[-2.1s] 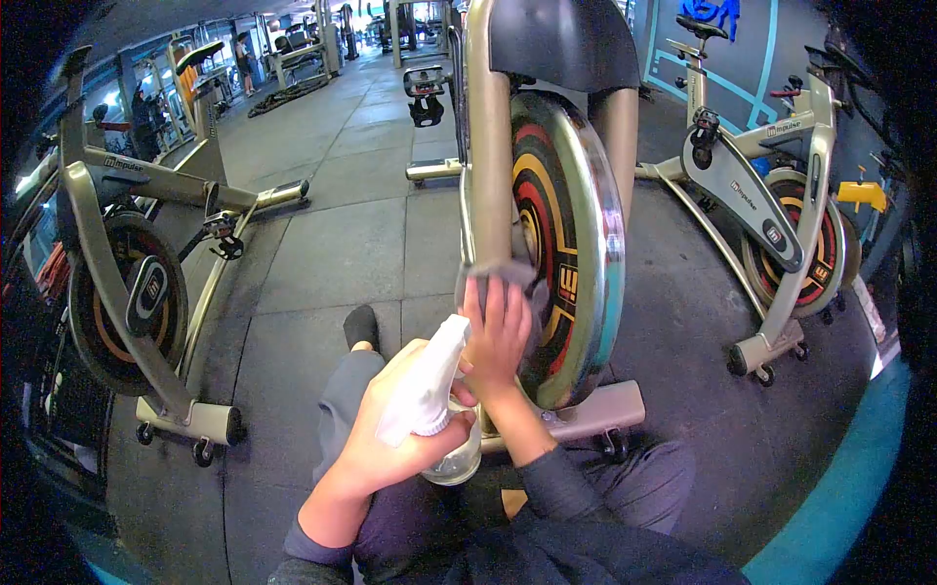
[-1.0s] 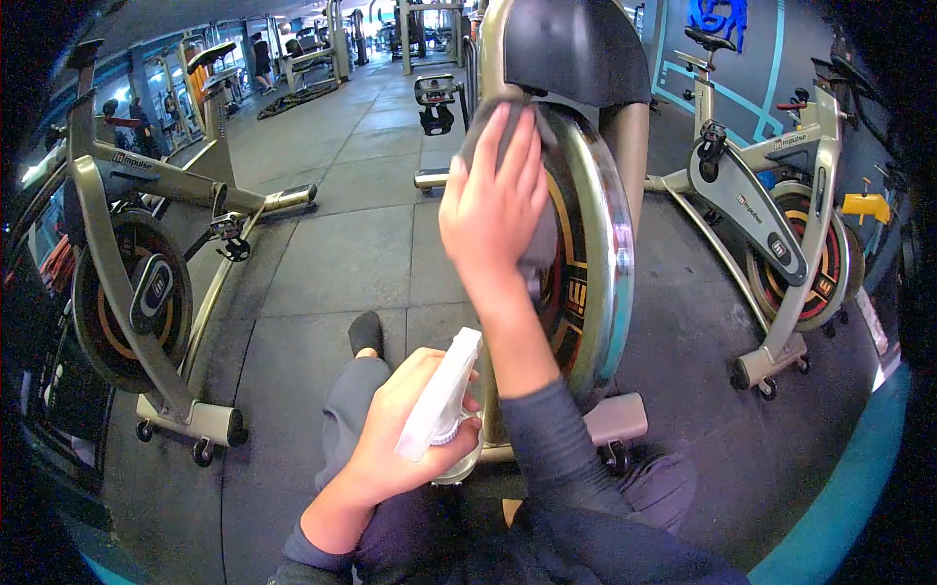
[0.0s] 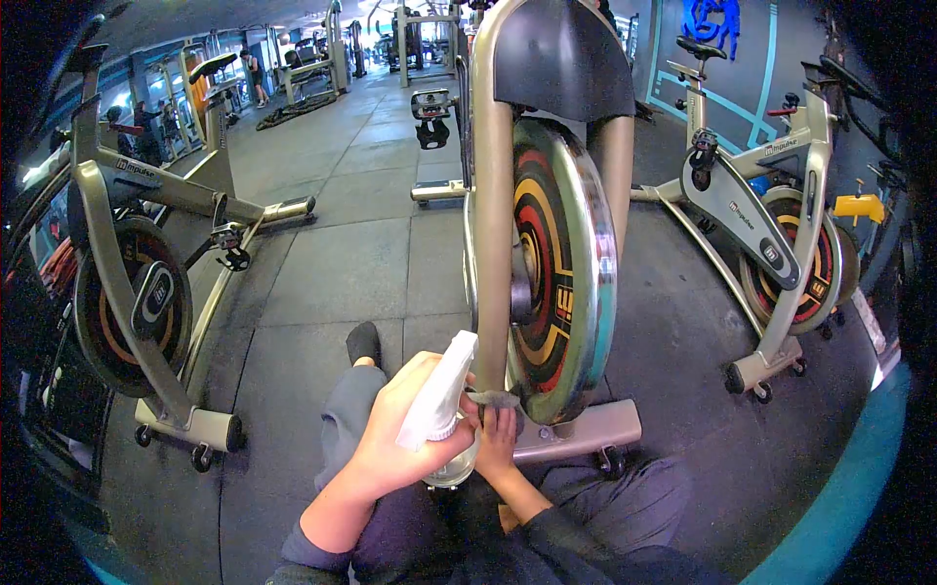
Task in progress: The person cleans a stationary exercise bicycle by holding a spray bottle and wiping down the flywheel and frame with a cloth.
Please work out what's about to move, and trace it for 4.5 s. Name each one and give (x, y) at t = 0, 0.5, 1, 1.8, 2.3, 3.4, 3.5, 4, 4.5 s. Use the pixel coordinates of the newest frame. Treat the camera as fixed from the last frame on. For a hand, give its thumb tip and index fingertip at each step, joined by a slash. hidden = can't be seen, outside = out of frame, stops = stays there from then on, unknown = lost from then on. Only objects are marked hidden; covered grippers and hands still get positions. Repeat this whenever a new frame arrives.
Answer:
dark grey cleaning cloth: (496, 405) (506, 274) (499, 233) (500, 407) (506, 271) (495, 414) (497, 412) (508, 232) (493, 319)
right hand: (466, 424)/(469, 401) (459, 274)/(483, 231) (466, 240)/(491, 194) (455, 432)/(466, 403) (433, 287)/(466, 234) (472, 434)/(471, 409) (466, 435)/(469, 409) (435, 232)/(481, 181) (465, 337)/(472, 302)

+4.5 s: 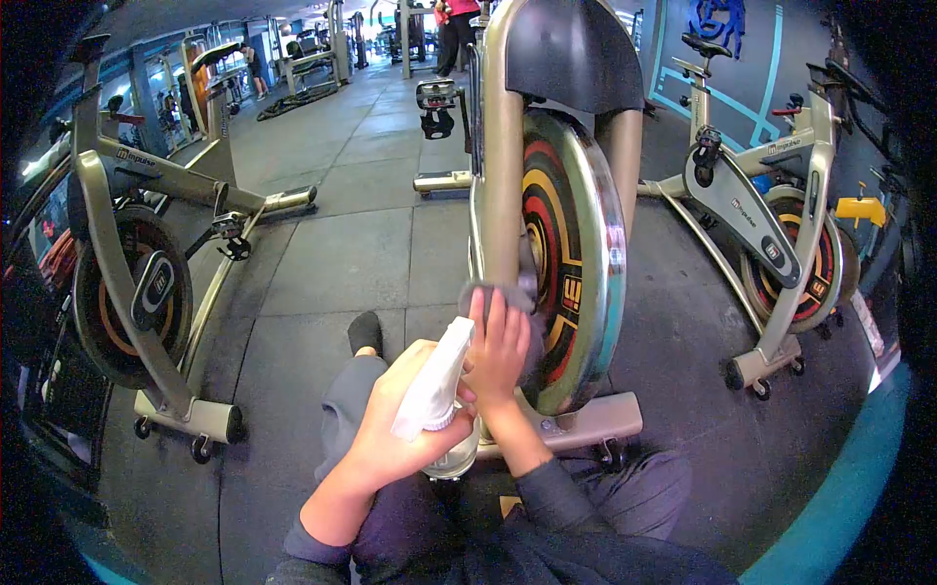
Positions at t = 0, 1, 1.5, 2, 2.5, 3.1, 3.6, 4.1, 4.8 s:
dark grey cleaning cloth: (499, 309) (516, 203) (503, 351) (502, 368) (513, 195) (500, 381) (508, 349) (505, 162) (496, 377)
right hand: (471, 327)/(479, 291) (456, 209)/(493, 159) (470, 367)/(473, 334) (459, 391)/(473, 358) (464, 197)/(491, 143) (471, 401)/(473, 374) (453, 367)/(474, 331) (460, 152)/(500, 103) (465, 398)/(473, 364)

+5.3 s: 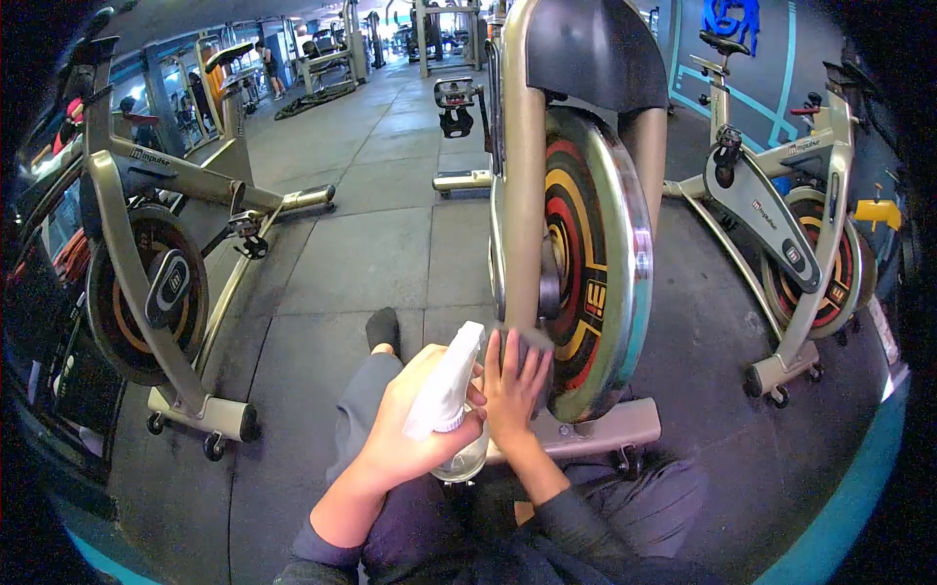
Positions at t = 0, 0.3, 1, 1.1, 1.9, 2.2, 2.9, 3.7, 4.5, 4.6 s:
clear spray bottle with white trigger head: (448, 405) (452, 402) (467, 403) (467, 402) (474, 400) (468, 400) (455, 401) stops
dark grey cleaning cloth: (521, 352) (536, 267) (524, 419) (522, 421) (520, 350) (522, 421) (536, 250) (516, 419) (535, 252) (536, 272)
left hand: (478, 418)/(478, 369) (482, 415)/(482, 369) (489, 417)/(491, 341) (489, 417)/(491, 341) (497, 416)/(500, 366) (490, 414)/(493, 342) (479, 418)/(480, 346) (482, 417)/(483, 370) (483, 418)/(483, 355) (487, 417)/(487, 364)
right hand: (475, 371)/(494, 334) (481, 272)/(502, 220) (499, 437)/(498, 411) (497, 439)/(496, 412) (503, 362)/(509, 331) (495, 430)/(510, 403) (494, 233)/(508, 186) (485, 435)/(486, 407) (496, 249)/(510, 198) (502, 270)/(509, 224)

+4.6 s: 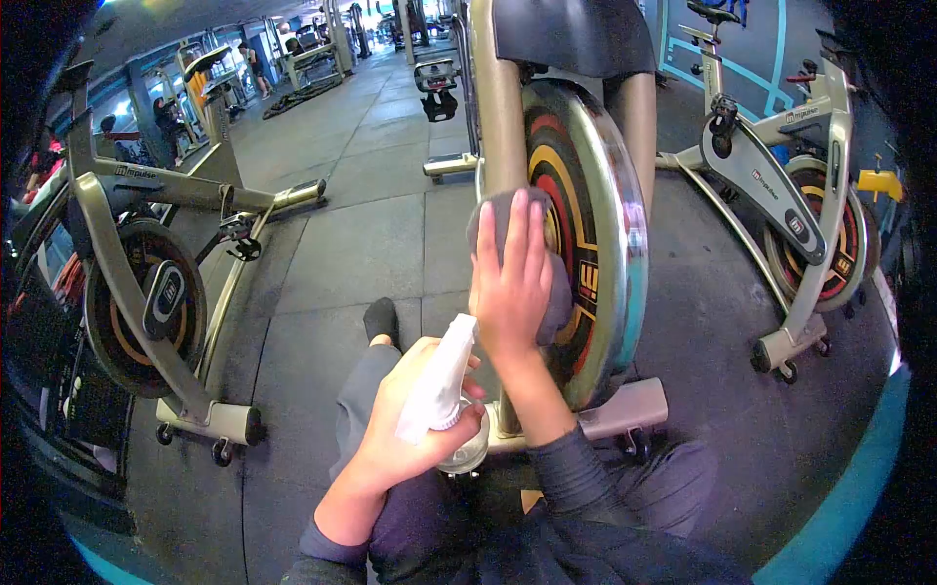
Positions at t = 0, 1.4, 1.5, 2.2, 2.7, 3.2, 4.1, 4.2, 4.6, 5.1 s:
clear spray bottle with white trigger head: (447, 399) (534, 461) (539, 450) (525, 459) (538, 462) (543, 496) (529, 481) (532, 484) stops
dark grey cleaning cloth: (524, 256) (607, 458) (608, 436) (637, 431) (648, 440) (617, 479) (594, 460) (594, 460) (608, 471) (604, 484)
left hand: (477, 413)/(473, 358) (533, 469)/(583, 415) (524, 466)/(576, 418) (523, 483)/(578, 413) (557, 500)/(582, 411) (551, 518)/(608, 481) (542, 505)/(567, 467) (542, 511)/(579, 467) (548, 533)/(582, 474) (551, 524)/(583, 474)
right hand: (488, 255)/(491, 206) (625, 469)/(612, 417) (624, 502)/(637, 411) (663, 421)/(674, 406) (665, 437)/(682, 419) (613, 466)/(614, 450) (606, 472)/(608, 455) (604, 474)/(604, 455) (617, 478)/(617, 464) (609, 496)/(612, 476)

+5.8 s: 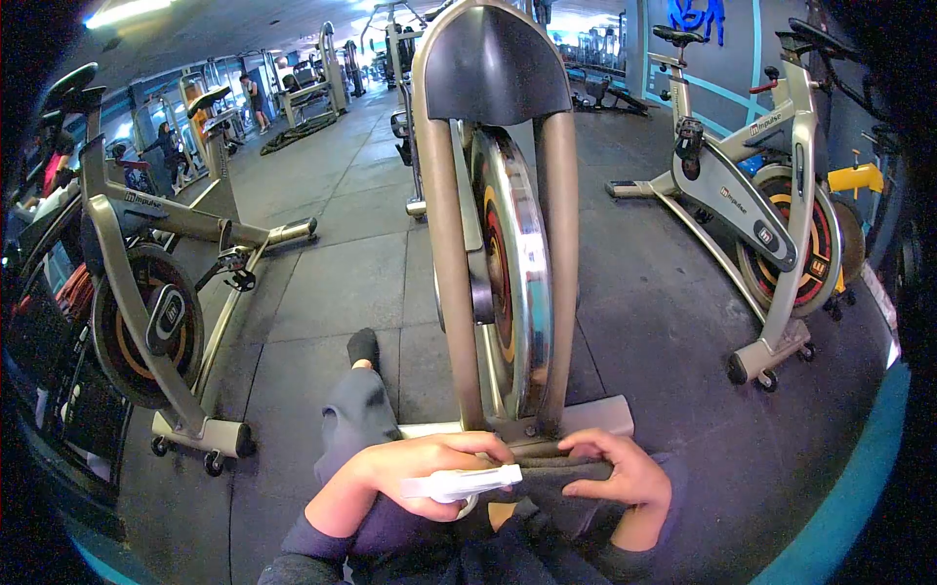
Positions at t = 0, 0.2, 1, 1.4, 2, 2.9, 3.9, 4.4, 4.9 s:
clear spray bottle with white trigger head: (460, 487) (468, 493) (461, 454) (453, 456) stops
dark grey cleaning cloth: (556, 483) (554, 506) (519, 289) (508, 229) (506, 175) (530, 303) (524, 230) (539, 375) (508, 214)
left hand: (463, 505)/(504, 484) (471, 507)/(509, 489) (474, 474)/(498, 432) (463, 485)/(489, 440) (464, 478)/(497, 430) (467, 480)/(491, 437) (463, 481)/(494, 433) (459, 477)/(484, 440) (460, 482)/(491, 433)
right hand: (570, 482)/(571, 457) (566, 527)/(556, 506) (478, 344)/(518, 276) (497, 280)/(511, 228) (500, 212)/(513, 169) (504, 336)/(536, 293) (502, 280)/(530, 218) (504, 399)/(539, 372) (495, 189)/(525, 149)

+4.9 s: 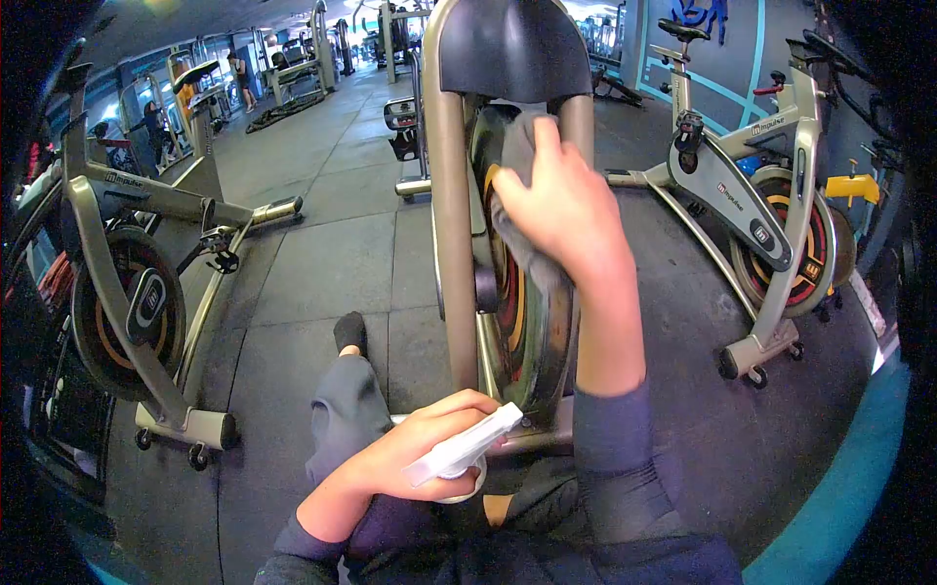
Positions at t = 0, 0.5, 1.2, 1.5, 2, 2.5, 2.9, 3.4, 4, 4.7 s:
clear spray bottle with white trigger head: (461, 456) (467, 453) (463, 453) (457, 438) (449, 434) (454, 436) (461, 433) (461, 427) stops
dark grey cleaning cloth: (524, 197) (538, 174) (550, 331) (526, 199) (551, 334) (551, 347) (529, 194) (545, 409) (534, 210) (548, 302)
left hand: (471, 485)/(504, 433) (478, 478)/(506, 440) (473, 482)/(504, 433) (468, 463)/(498, 406) (464, 454)/(487, 395) (467, 461)/(493, 405) (474, 457)/(500, 397) (475, 442)/(495, 380) stops
right hand: (513, 170)/(544, 130) (520, 219)/(546, 167) (513, 360)/(564, 315) (515, 176)/(541, 137) (521, 365)/(556, 327) (509, 369)/(561, 339) (516, 205)/(553, 156) (531, 416)/(566, 380) (515, 245)/(548, 181) (511, 332)/(564, 271)

